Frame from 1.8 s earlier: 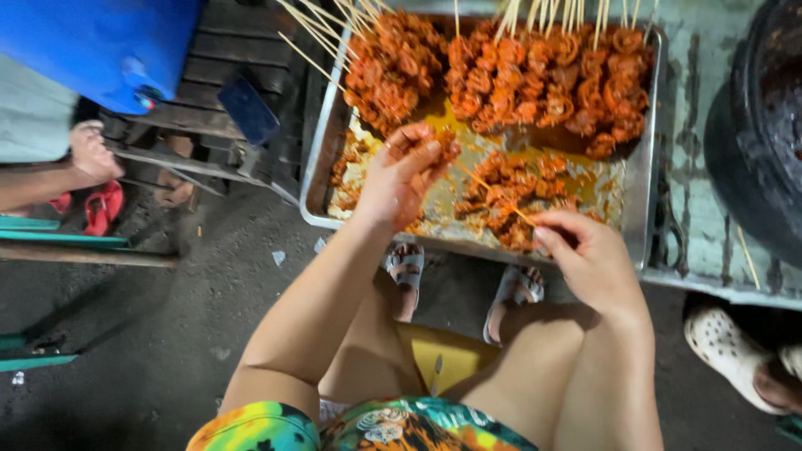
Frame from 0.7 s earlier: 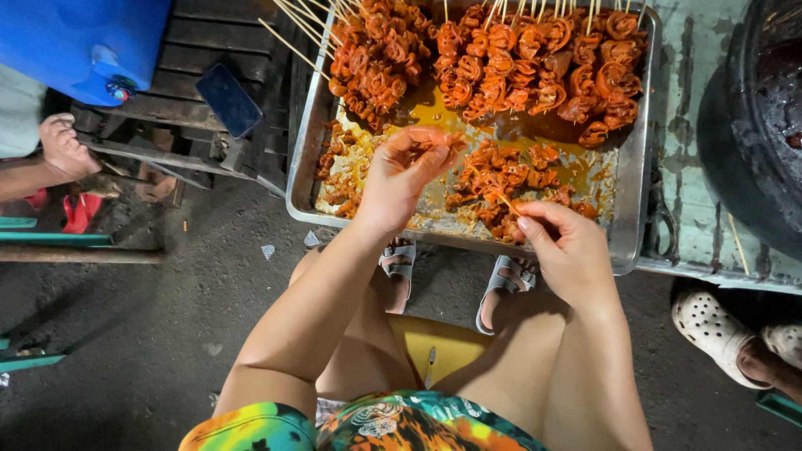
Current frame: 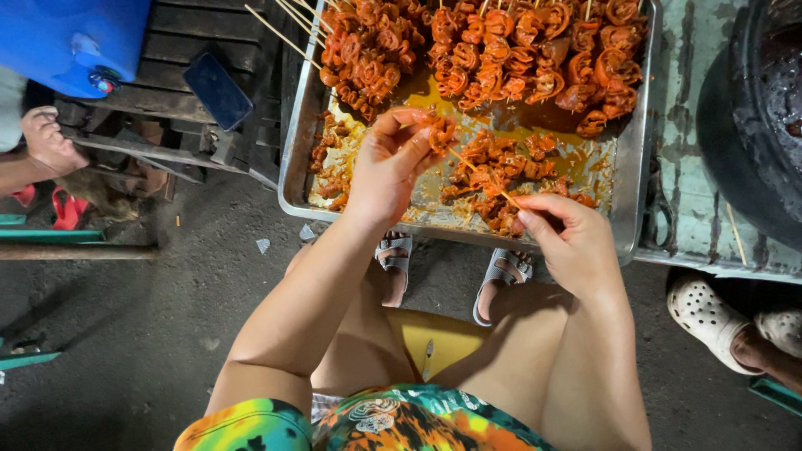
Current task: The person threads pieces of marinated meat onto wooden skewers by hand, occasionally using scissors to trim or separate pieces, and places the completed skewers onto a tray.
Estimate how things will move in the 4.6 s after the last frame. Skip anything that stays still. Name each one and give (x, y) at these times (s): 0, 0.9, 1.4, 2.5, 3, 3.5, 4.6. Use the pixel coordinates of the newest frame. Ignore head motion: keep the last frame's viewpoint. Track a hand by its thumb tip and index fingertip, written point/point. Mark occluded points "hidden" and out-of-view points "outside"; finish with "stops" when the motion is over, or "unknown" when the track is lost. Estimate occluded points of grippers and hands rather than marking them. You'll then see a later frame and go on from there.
wooden skewer with marinated meat: (485, 178) (488, 178) (487, 178) (530, 156) (550, 152) (572, 146) (525, 172)
piece of orange marinated meat: (440, 134) (443, 139) (448, 137) (527, 148) (546, 141) (568, 136) hidden
left hand: (426, 131)/(424, 119) (434, 137)/(435, 110) (432, 128)/(437, 122) (471, 156)/(477, 149) (466, 177)/(484, 159) (482, 125)/(482, 121) (460, 114)/(466, 99)
right hand: (525, 216)/(519, 205) (529, 215)/(523, 203) (522, 217)/(517, 205) (564, 209)/(563, 197) (577, 206)/(577, 193) (593, 208)/(597, 196) (568, 221)/(564, 208)

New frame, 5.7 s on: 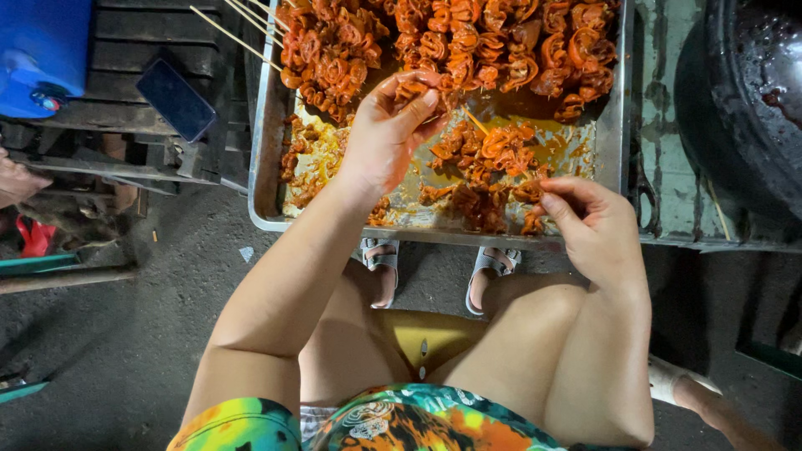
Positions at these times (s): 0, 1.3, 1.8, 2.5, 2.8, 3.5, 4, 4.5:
wooden skewer with marinated meat: (505, 150) (494, 155) (484, 149) (482, 149) (486, 149) (489, 148) (503, 144) (537, 126)
piece of orange marinated meat: (441, 96) (451, 110) (450, 110) (455, 105) (466, 116) (465, 114) (486, 111) (530, 102)
left hand: (430, 95)/(432, 80) (437, 95)/(444, 84) (451, 106)/(458, 92) (436, 92)/(439, 92) (451, 108)/(459, 109) (485, 136)/(477, 108) (473, 107)/(481, 96) (488, 146)/(499, 121)
right hand: (546, 200)/(542, 186) (537, 203)/(532, 191) (523, 196)/(521, 183) (519, 196)/(517, 185) (519, 196)/(516, 184) (518, 194)/(516, 183) (527, 188)/(525, 178) (558, 185)/(563, 172)

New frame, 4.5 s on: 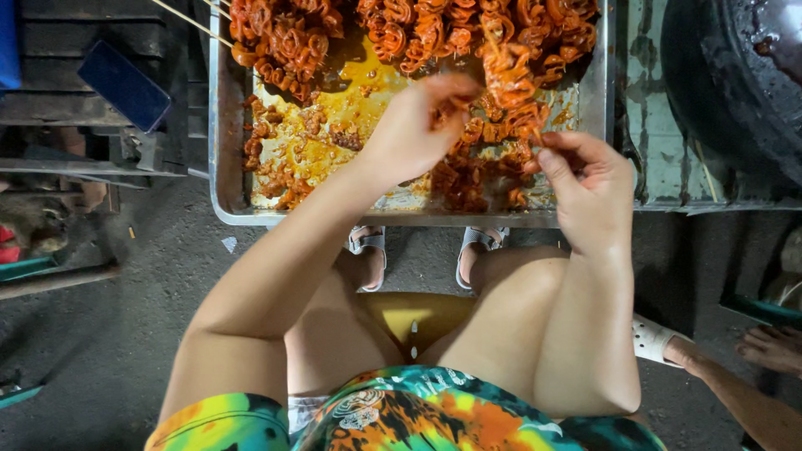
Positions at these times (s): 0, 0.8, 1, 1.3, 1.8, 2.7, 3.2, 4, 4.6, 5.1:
wooden skewer with marinated meat: (515, 94) (534, 79) (541, 76) (553, 72) (562, 67) (573, 67) (578, 66) (575, 74) (618, 76) (586, 71)
piece of orange marinated meat: (506, 68) (528, 54) (536, 55) (548, 51) (558, 43) (568, 44) (576, 43) (571, 52) (621, 45) (583, 47)
piece of orange marinated meat: hidden hidden hidden hidden hidden hidden hidden (484, 103) (492, 90) (498, 79)
left hand: (465, 120)/(475, 91) (450, 124)/(454, 114) (459, 102)/(456, 89) (465, 112)/(463, 104) (506, 96)/(519, 91) (496, 128)/(475, 108) (521, 103)/(529, 92) (488, 87)/(493, 81) (554, 168)/(563, 163) (508, 75)/(505, 56)
right hand: (541, 156)/(545, 142) (563, 149)/(565, 135) (564, 149)/(568, 135) (572, 148)/(572, 135) (578, 147)/(580, 135) (584, 144)/(584, 132) (588, 145)/(590, 132) (590, 150)/(591, 136) (616, 149)/(621, 138) (604, 150)/(606, 134)

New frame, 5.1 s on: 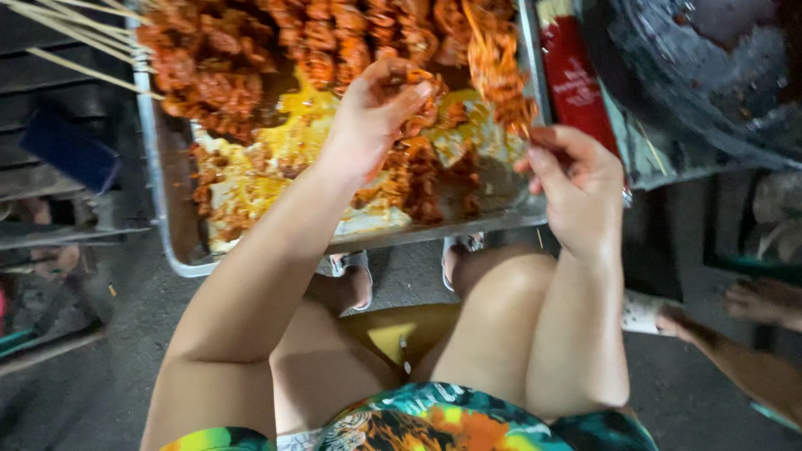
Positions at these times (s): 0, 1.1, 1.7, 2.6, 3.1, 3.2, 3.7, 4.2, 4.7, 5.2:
wooden skewer with marinated meat: (500, 75) (439, 123) (435, 123) (424, 117) (427, 104) (427, 100) (433, 99) (441, 88) (441, 83) (418, 76)
piece of orange marinated meat: (420, 95) (376, 76) (372, 71) (390, 79) (406, 67) (406, 63) (412, 56) (427, 42) (428, 40) (406, 31)
left hand: (427, 90)/(422, 72) (384, 79)/(379, 59) (360, 70)/(350, 62) (424, 111)/(417, 81) (449, 128)/(441, 89) (452, 123)/(446, 93) (459, 118)/(444, 76) (434, 86)/(426, 45) (448, 95)/(442, 70) (430, 87)/(428, 49)
right hand: (533, 149)/(532, 132) (488, 166)/(486, 152) (481, 168)/(478, 153) (474, 168)/(469, 155) (475, 164)/(470, 151) (475, 164)/(472, 151) (478, 159)/(478, 153) (479, 152)/(478, 153) (478, 152)/(473, 129) (471, 150)/(465, 138)

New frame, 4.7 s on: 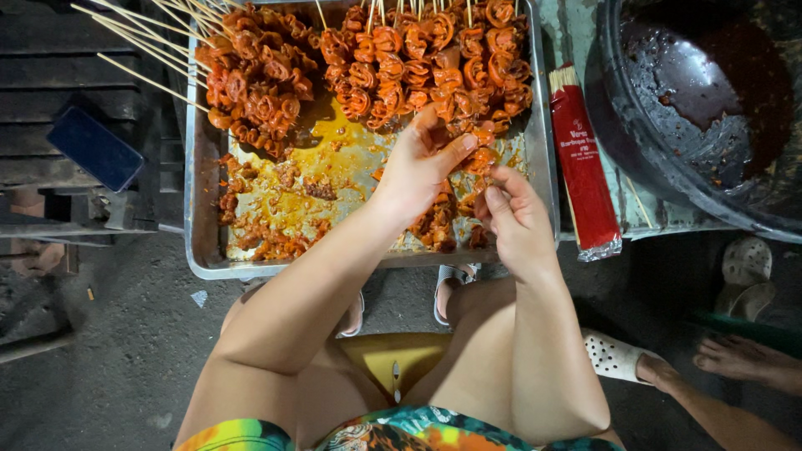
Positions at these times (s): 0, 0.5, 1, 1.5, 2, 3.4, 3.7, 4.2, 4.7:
wooden skewer with marinated meat: (471, 130) (454, 122) (272, 79) (258, 93) stops
piece of orange marinated meat: (459, 95) (443, 85) hidden hidden hidden hidden hidden hidden hidden
left hand: (472, 141)/(469, 120) (460, 133)/(460, 102) (278, 92)/(289, 73) (373, 217)/(373, 201) (379, 220)/(375, 207) (428, 203)/(416, 165) (424, 215)/(428, 181) (410, 234)/(409, 213) (402, 245)/(400, 202)
right hand: (490, 193)/(487, 173) (484, 190)/(479, 179) (485, 197)/(481, 174) (509, 179)/(510, 159) (481, 191)/(483, 168) (554, 184)/(557, 176) (555, 183)/(559, 170) (558, 180)/(570, 160) (536, 188)/(544, 170)

